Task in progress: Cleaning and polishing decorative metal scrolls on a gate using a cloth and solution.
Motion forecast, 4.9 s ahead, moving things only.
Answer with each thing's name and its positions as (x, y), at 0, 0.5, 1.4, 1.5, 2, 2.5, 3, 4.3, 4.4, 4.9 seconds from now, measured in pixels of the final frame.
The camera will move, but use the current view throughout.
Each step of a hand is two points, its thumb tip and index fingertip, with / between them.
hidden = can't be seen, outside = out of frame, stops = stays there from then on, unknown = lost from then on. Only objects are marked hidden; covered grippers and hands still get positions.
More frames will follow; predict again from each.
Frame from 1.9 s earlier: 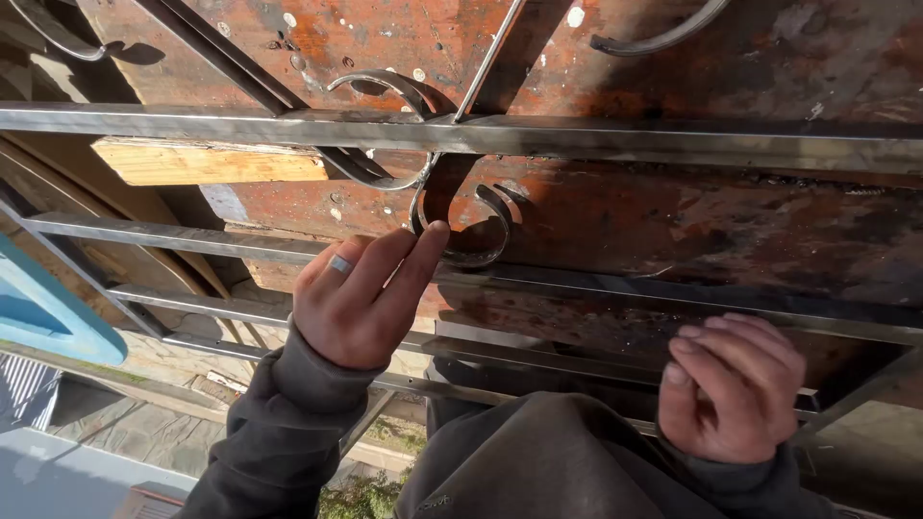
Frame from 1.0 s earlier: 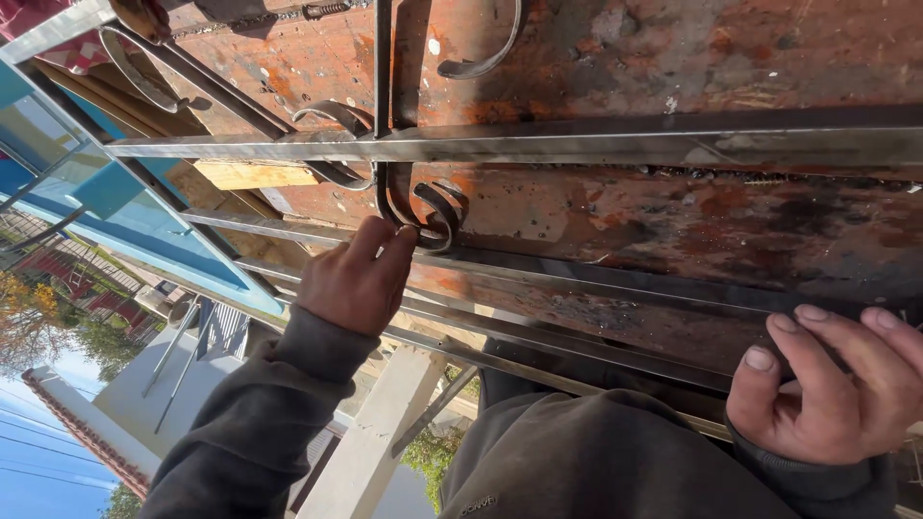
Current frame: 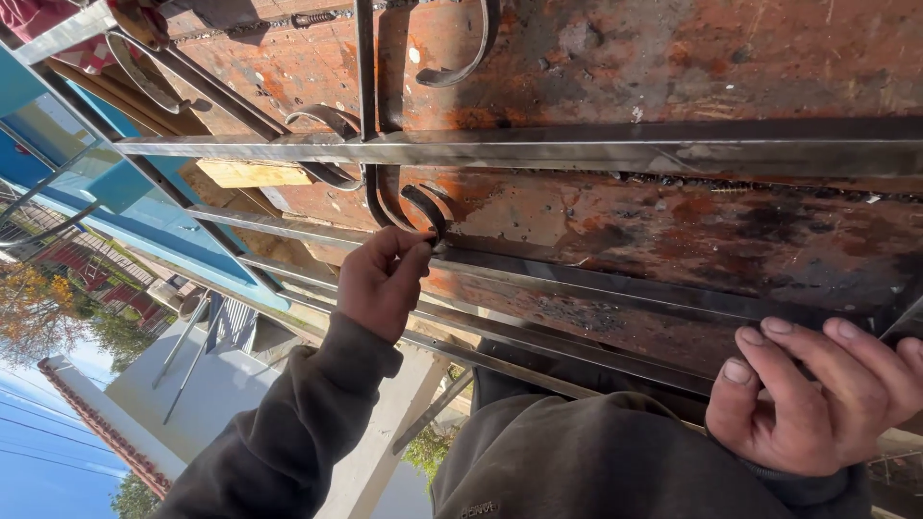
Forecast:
small dark metal piece: (431, 241) (435, 245) (429, 244) (429, 244) (432, 244) (449, 254) (440, 324) (258, 352) (251, 366) (302, 234)
left hand: (419, 253)/(420, 244) (417, 250)/(423, 239) (412, 255)/(410, 245) (400, 250)/(400, 242) (419, 251)/(420, 240) (430, 277)/(437, 259) (426, 334)/(431, 319) (260, 358)/(259, 350) (250, 369)/(252, 362) (245, 326)/(239, 302)
right hand: (743, 360)/(748, 337) (750, 370)/(752, 341) (741, 356)/(744, 336) (742, 366)/(748, 339) (742, 360)/(745, 339) (836, 431)/(850, 416) outside (330, 383)/(336, 354) (265, 395)/(263, 368) (301, 269)/(331, 229)

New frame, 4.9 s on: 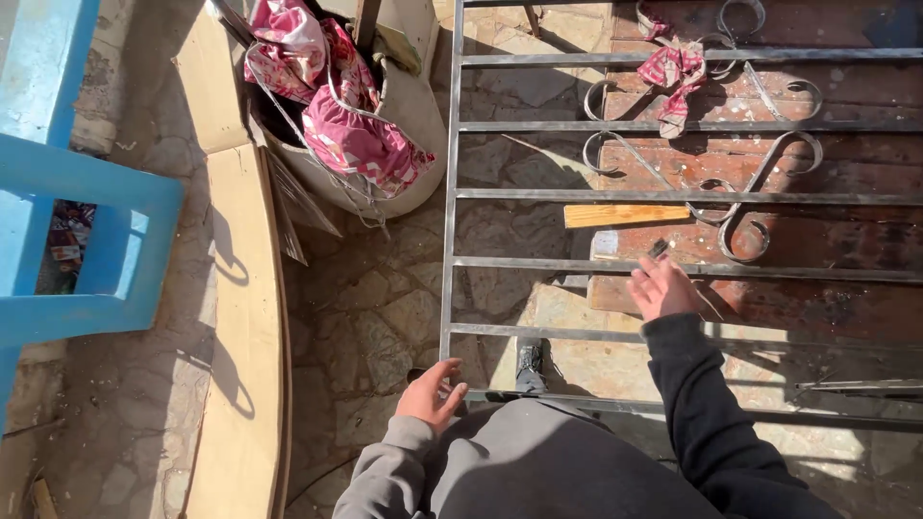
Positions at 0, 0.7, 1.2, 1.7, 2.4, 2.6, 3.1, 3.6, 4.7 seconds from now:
large pink floral cloth: (339, 104) (339, 104) (339, 104) (315, 23) (285, 35) (298, 56) (345, 195) (349, 201) (269, 270)
left hand: (464, 388)/(458, 361) (249, 428)/(263, 423) (207, 387)/(210, 391) (242, 28)/outside outside outside (124, 141)/(149, 136) (97, 213)/(173, 241) outside
right hand: (669, 264)/(662, 258) (351, 281)/(353, 263) (396, 196)/(433, 202) outside outside outside (219, 210)/(236, 181) (297, 292)/(322, 253) outside/(59, 360)

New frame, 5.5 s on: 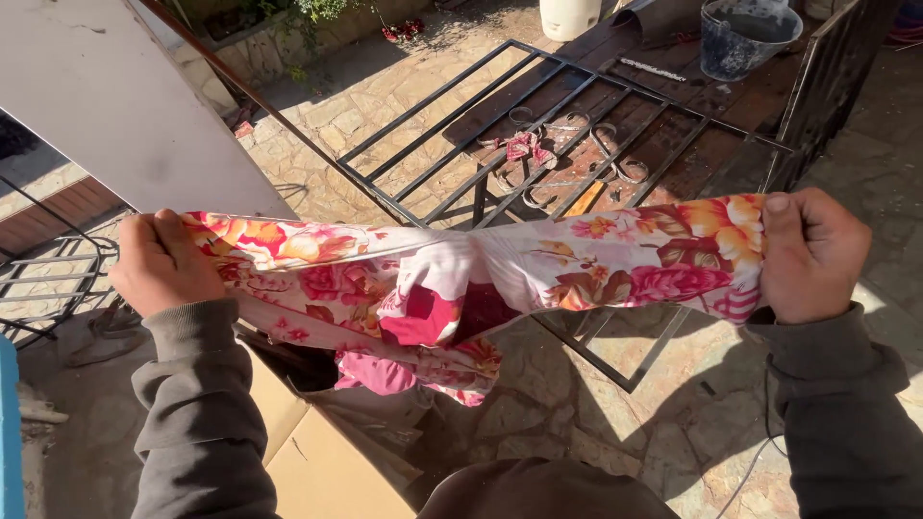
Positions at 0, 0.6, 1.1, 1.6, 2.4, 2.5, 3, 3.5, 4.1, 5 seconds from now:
large pink floral cloth: (454, 288) (402, 281) (393, 330) (385, 380) (311, 325) (322, 336) (435, 358) (489, 371) (485, 361) (460, 419)
left hand: (161, 213)/(175, 236) outside unknown
right hand: (770, 205)/(761, 227) (786, 181)/(781, 199) unknown

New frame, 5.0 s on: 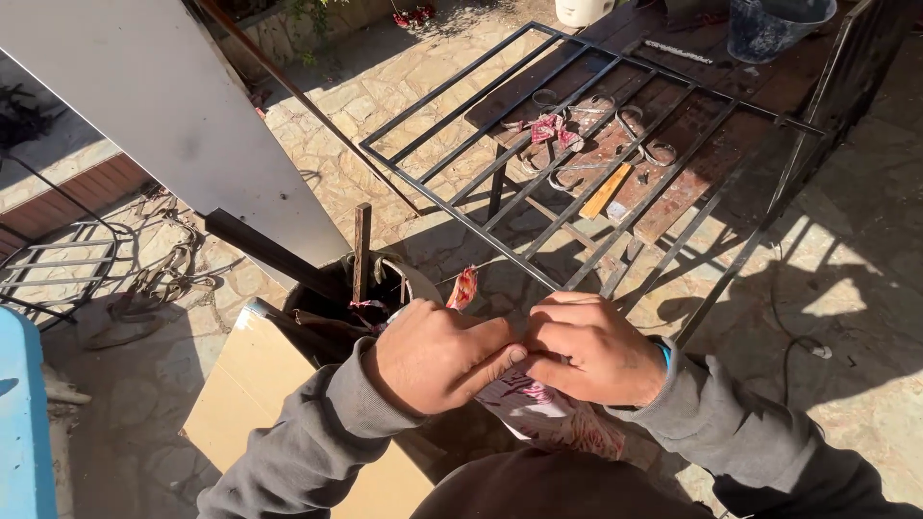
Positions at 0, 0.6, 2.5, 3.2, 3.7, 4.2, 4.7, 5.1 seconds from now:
large pink floral cloth: (534, 396) (519, 368) (510, 444) (552, 387) (560, 393) (541, 396) (515, 435) (484, 393)
left hand: (515, 353)/(492, 350) (496, 384)/(475, 362) unknown
right hand: (531, 370)/(554, 353) (525, 379)/(563, 349) outside/(596, 486) (573, 370)/(574, 370) (572, 398)/(559, 365) (551, 477)/(578, 479) (553, 469)/(585, 474) (523, 399)/(529, 353)

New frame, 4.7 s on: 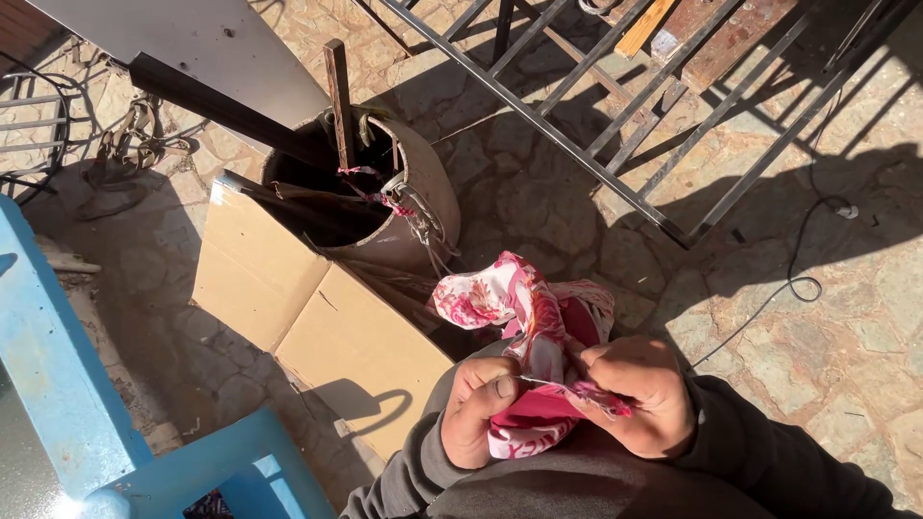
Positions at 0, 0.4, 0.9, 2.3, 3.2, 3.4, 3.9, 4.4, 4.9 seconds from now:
large pink floral cloth: (534, 353) (499, 323) (535, 321) (525, 326) (535, 323) (517, 307) (466, 255) (415, 195) (395, 197)
left hand: (492, 375)/(483, 406) (525, 371)/(515, 393) (544, 403)/(513, 380) (472, 356)/(463, 368) (572, 357)/(563, 354) (554, 345)/(548, 362) (484, 269)/(480, 288) (396, 177)/(394, 184) (382, 180)/(381, 189)
right hand: (577, 390)/(612, 395) (555, 352)/(563, 286) (532, 382)/(553, 352) (555, 354)/(545, 346) (578, 342)/(587, 346) (567, 352)/(589, 355) (509, 282)/(516, 288) (423, 192)/(421, 188) (398, 191)/(400, 196)

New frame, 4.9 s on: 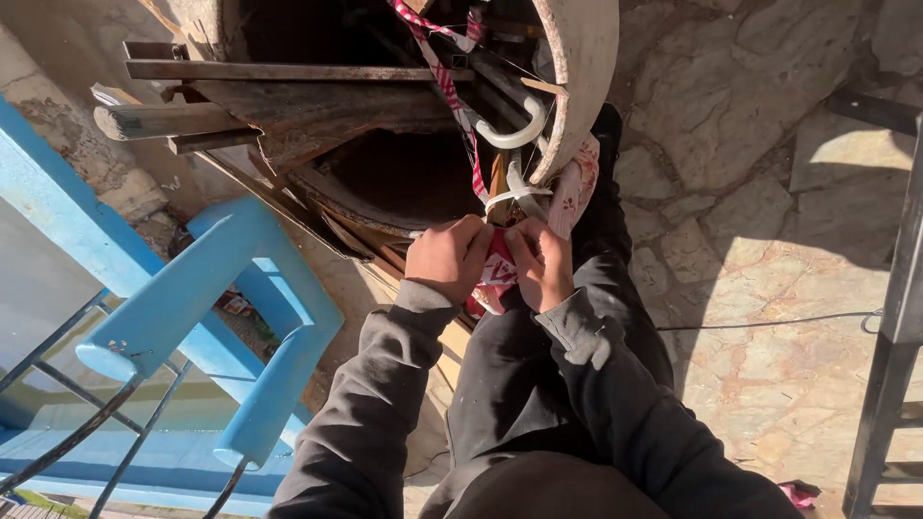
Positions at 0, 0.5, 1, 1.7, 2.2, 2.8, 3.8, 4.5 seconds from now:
large pink floral cloth: (502, 267) (498, 256) (495, 246) (497, 259) (493, 252) (493, 236) (478, 305) (464, 315)
left hand: (490, 230)/(482, 235) (477, 239)/(484, 248) (479, 231)/(487, 246) (476, 236)/(483, 250) (466, 210)/(479, 220) (467, 226)/(477, 223) (494, 372)/(493, 355) (518, 391)/(521, 385)
right hand: (510, 232)/(509, 238) (504, 234)/(506, 248) (511, 232)/(513, 246) (511, 242)/(510, 251) (511, 231)/(509, 232) (504, 239)/(503, 242) (529, 356)/(537, 355) (554, 385)/(561, 374)

